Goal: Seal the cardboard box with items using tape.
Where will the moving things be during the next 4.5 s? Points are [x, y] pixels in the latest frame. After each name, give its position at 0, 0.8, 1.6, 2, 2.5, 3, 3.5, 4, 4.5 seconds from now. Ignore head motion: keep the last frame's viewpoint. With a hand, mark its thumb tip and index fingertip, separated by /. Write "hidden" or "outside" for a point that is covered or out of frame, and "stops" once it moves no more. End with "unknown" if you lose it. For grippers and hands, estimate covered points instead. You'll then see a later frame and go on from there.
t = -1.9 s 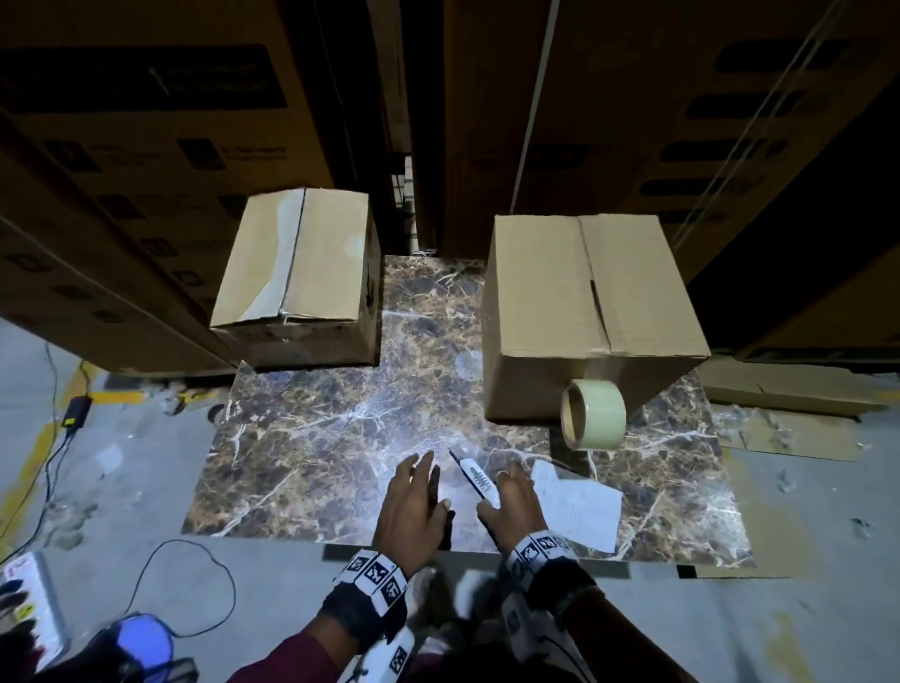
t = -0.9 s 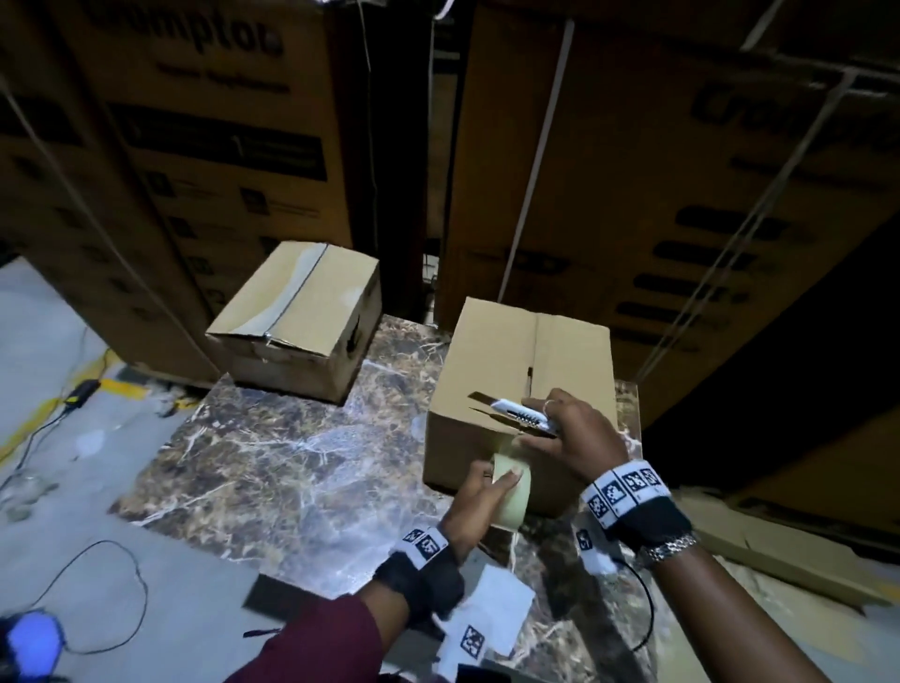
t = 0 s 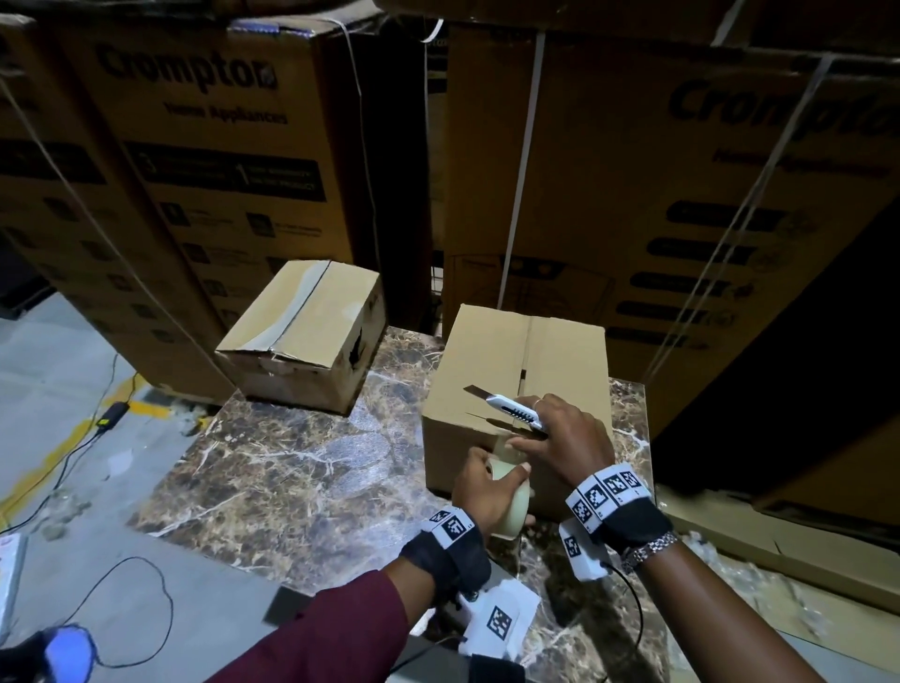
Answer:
roll of clear tape: [509, 496] [508, 503] [508, 504] [506, 507] [489, 521] [472, 542] [456, 553] [451, 540] [440, 538]
white utility knife: [512, 408] [514, 415] [533, 463] [538, 461] [553, 466] [546, 413] [515, 426] [514, 418] [536, 413]
left hand: [540, 460]/[501, 459] [510, 462]/[509, 475] [504, 463]/[503, 477] [504, 466]/[507, 474] [492, 484]/[496, 494] [486, 503]/[474, 517] [458, 510]/[459, 522] [452, 500]/[450, 508] [441, 504]/[443, 515]
right hand: [510, 441]/[519, 400] [519, 443]/[516, 404] [572, 503]/[552, 464] [583, 500]/[562, 462] [597, 494]/[578, 469] [541, 436]/[548, 421] [520, 437]/[511, 396] [500, 441]/[516, 390] [521, 451]/[546, 370]

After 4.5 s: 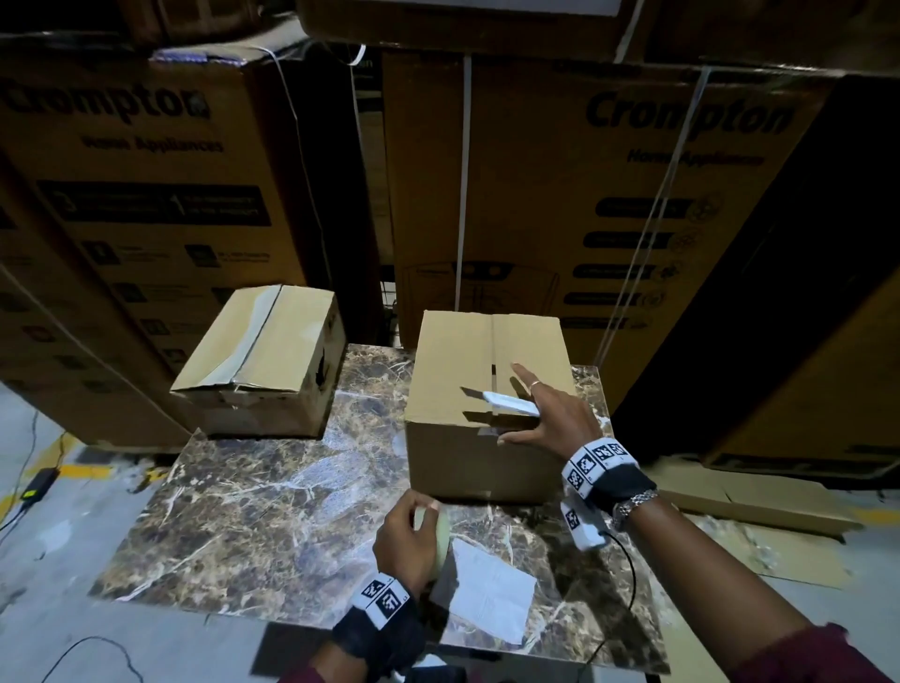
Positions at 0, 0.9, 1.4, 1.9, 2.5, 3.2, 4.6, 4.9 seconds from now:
roll of clear tape: [435, 539] [358, 577] [361, 587] [377, 572] [371, 581] [372, 585] [374, 571] [374, 571]
white utility knife: [509, 403] [435, 549] [409, 569] [417, 560] stops
left hand: [432, 504]/[436, 514] [367, 536]/[367, 536] [365, 541]/[362, 548] [370, 539]/[369, 548] [371, 548]/[369, 554] [376, 547]/[375, 548] [422, 463]/[411, 426] [473, 432]/[458, 380]
right hand: [500, 440]/[513, 361] [448, 577]/[450, 582] [398, 571]/[412, 581] [397, 560]/[403, 573] [373, 562]/[381, 601] [383, 552]/[401, 578] [477, 498]/[483, 474] [511, 431]/[524, 397]

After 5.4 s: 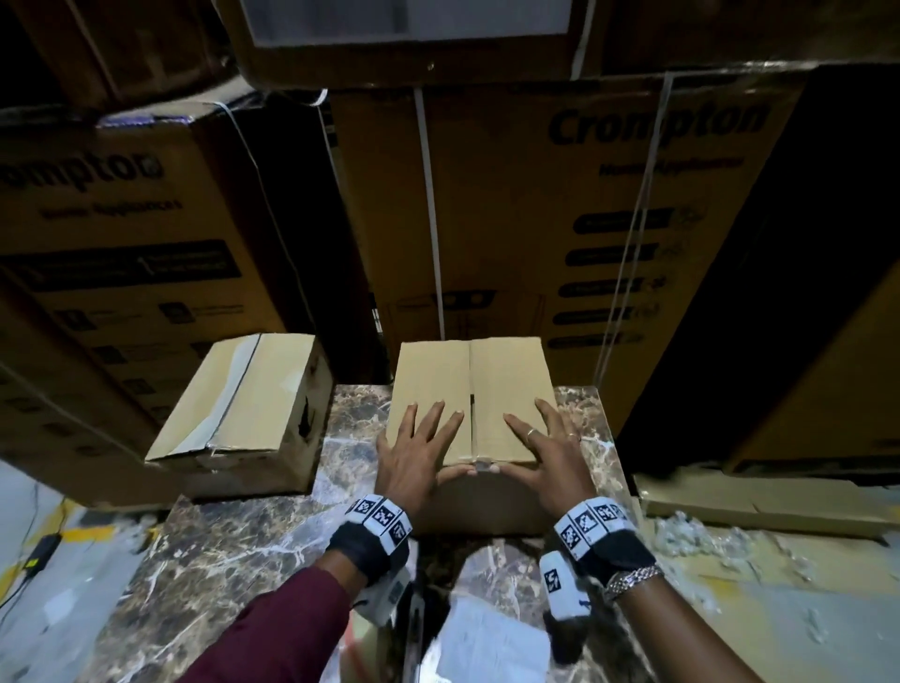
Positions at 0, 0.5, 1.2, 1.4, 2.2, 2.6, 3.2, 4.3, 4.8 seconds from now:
white printed label: [492, 645] [492, 645] [492, 645] [498, 659] [509, 646] [517, 680] [521, 664] outside [538, 556]
white label backing sheet: hidden hidden hidden [498, 658] [508, 646] [516, 680] [502, 677] [496, 677] [515, 679]
left hand: [474, 466]/[459, 408] [467, 464]/[454, 417] [507, 673]/[505, 618] outside/[497, 630] [480, 623]/[486, 570] [472, 640]/[518, 602] [452, 645]/[524, 615] [500, 666]/[513, 649] [486, 558]/[502, 548]
right hand: [499, 466]/[507, 416] [514, 465]/[519, 420] [537, 663]/[544, 621] [516, 661]/[526, 610] [540, 661]/[545, 661] outside outside outside [568, 600]/[581, 598]

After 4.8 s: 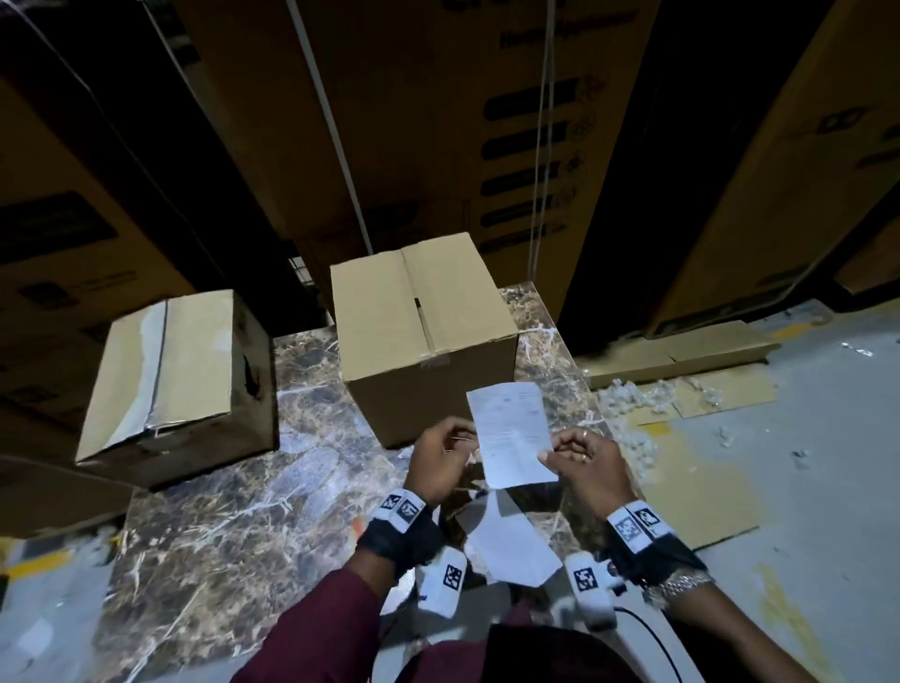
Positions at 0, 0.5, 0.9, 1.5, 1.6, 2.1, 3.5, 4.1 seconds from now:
white printed label: [512, 434] [487, 397] [482, 390] [479, 390] [477, 386] [477, 387] [477, 377] [477, 377]
left hand: [466, 449]/[479, 436] [461, 386]/[456, 386] [461, 379]/[433, 357] [457, 366]/[435, 335] [457, 368]/[435, 336] [452, 375]/[434, 335] [452, 360]/[436, 334] [453, 355]/[436, 332]
right hand: [544, 460]/[555, 454] [511, 411]/[520, 407] [504, 401]/[513, 397] [499, 396]/[513, 388] [500, 396]/[522, 382] [471, 369]/[481, 321] [500, 366]/[495, 314] [493, 403]/[503, 333]

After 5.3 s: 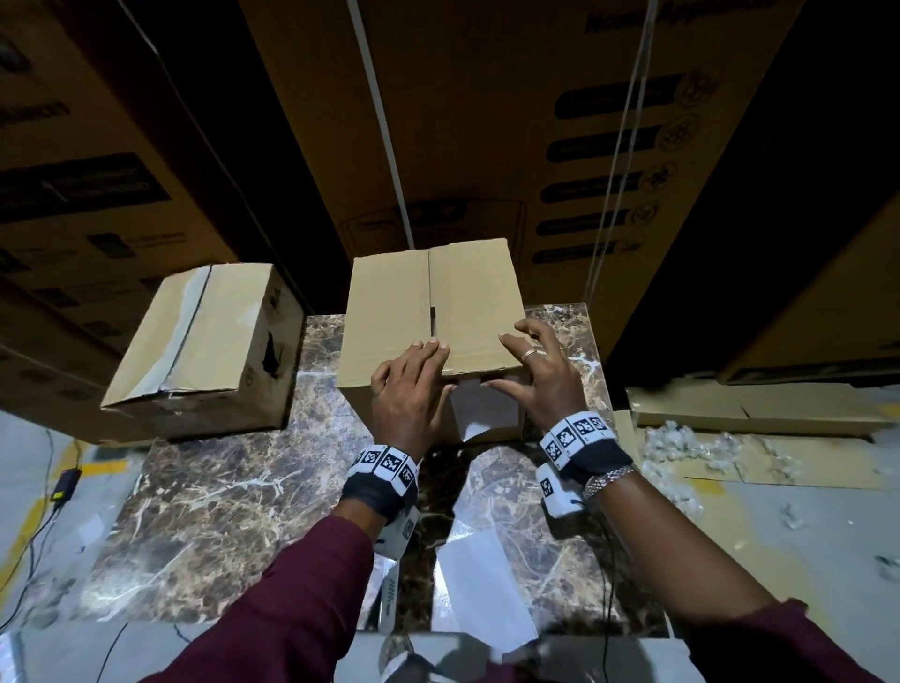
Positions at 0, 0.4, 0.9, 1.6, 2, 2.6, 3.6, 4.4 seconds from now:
left hand: [448, 380]/[440, 349] [448, 379]/[438, 348] [447, 382]/[438, 349] [448, 383]/[439, 347] [469, 435]/[457, 441] [466, 394]/[475, 437] [463, 369]/[489, 427] [460, 377]/[449, 331]
right hand: [489, 385]/[504, 341] [522, 382]/[518, 334] [467, 421]/[534, 372] [495, 432]/[535, 371] [510, 422]/[534, 362] [500, 391]/[520, 312] [498, 380]/[512, 322] [510, 400]/[520, 318]

